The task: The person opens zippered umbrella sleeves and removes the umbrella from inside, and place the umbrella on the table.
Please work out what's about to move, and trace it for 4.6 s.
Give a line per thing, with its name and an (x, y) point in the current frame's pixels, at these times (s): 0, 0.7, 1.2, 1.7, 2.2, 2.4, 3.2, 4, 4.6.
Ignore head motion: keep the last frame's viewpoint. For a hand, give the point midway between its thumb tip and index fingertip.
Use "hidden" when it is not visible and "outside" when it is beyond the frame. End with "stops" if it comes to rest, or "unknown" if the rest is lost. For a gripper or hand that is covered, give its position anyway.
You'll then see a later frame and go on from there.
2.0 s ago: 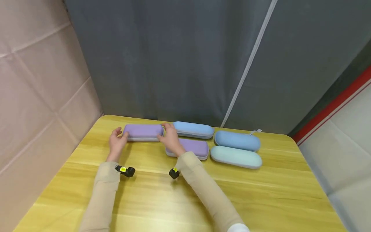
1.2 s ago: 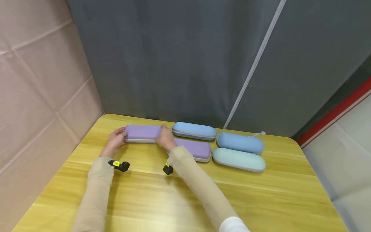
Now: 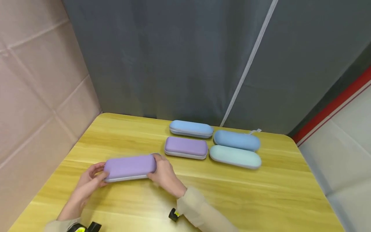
purple zippered umbrella case: (130, 168) (170, 185) (189, 189) (190, 189) stops
left hand: (106, 170) (146, 187) (166, 189) (176, 187) (178, 188) (178, 188) (178, 188) (178, 192) (182, 199)
right hand: (149, 165) (189, 187) (209, 194) (216, 183) (210, 181) (210, 183) (216, 187) (219, 199) (210, 201)

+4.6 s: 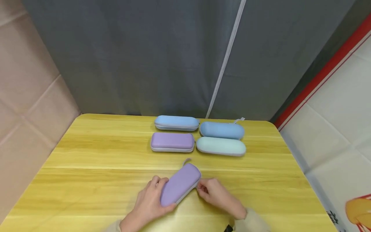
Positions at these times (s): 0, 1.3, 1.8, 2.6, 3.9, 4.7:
purple zippered umbrella case: (180, 185) (175, 193) (177, 192) (176, 189) (176, 180) (176, 180)
left hand: (171, 194) (182, 169) (174, 171) (161, 177) (159, 184) (159, 184)
right hand: (199, 193) (189, 201) (191, 198) (202, 201) (195, 199) (171, 201)

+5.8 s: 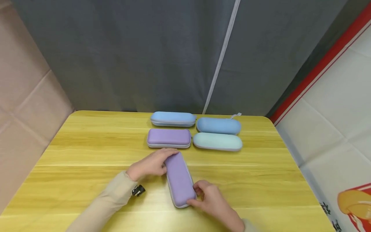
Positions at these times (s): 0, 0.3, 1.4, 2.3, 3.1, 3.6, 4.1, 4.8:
purple zippered umbrella case: (180, 179) (180, 178) (171, 179) (171, 180) (138, 183) (82, 189) (69, 191) (50, 195)
folded purple umbrella with black stripes: hidden hidden (180, 179) (181, 177) (209, 176) (250, 182) (275, 192) (279, 195)
left hand: (171, 159) (182, 158) (163, 164) (162, 166) (122, 170) (67, 174) unknown
right hand: (190, 198) (187, 200) (178, 173) (178, 173) (209, 170) (252, 177) (277, 187) (279, 188)

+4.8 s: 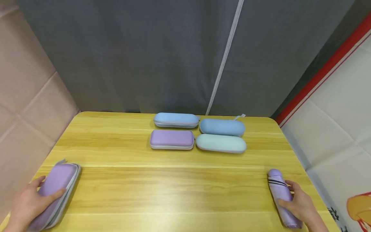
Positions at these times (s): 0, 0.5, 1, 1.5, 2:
left hand: (49, 185) (51, 177) (113, 153) (142, 135) (150, 134)
right hand: (283, 192) (278, 185) (231, 163) (198, 145) (185, 136)

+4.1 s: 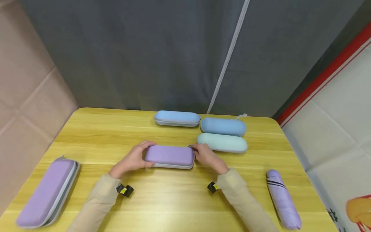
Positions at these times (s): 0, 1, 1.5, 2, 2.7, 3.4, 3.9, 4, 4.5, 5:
purple zippered umbrella case: (169, 157) (168, 160) (168, 159) (166, 160) (167, 161) (169, 161) (167, 164) stops
left hand: (154, 155) (153, 155) (152, 157) (151, 160) (151, 166) (158, 176) (158, 168) (158, 157) (170, 147) (161, 150)
right hand: (191, 151) (191, 154) (195, 158) (194, 167) (187, 170) (175, 178) (175, 181) (175, 180) (175, 180) (182, 182)

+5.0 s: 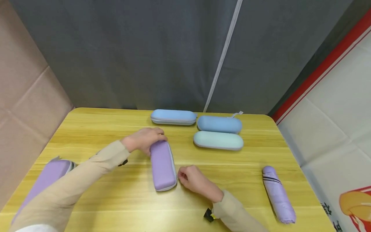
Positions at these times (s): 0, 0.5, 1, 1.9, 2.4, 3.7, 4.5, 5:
purple zippered umbrella case: (163, 165) (165, 165) (164, 168) (166, 163) (166, 163) (169, 164) stops
left hand: (158, 149) (151, 154) (149, 162) (150, 165) (150, 166) (156, 151) (166, 144) (172, 151)
right hand: (179, 180) (188, 179) (191, 178) (190, 180) (178, 181) (181, 169) (180, 172) (183, 169)

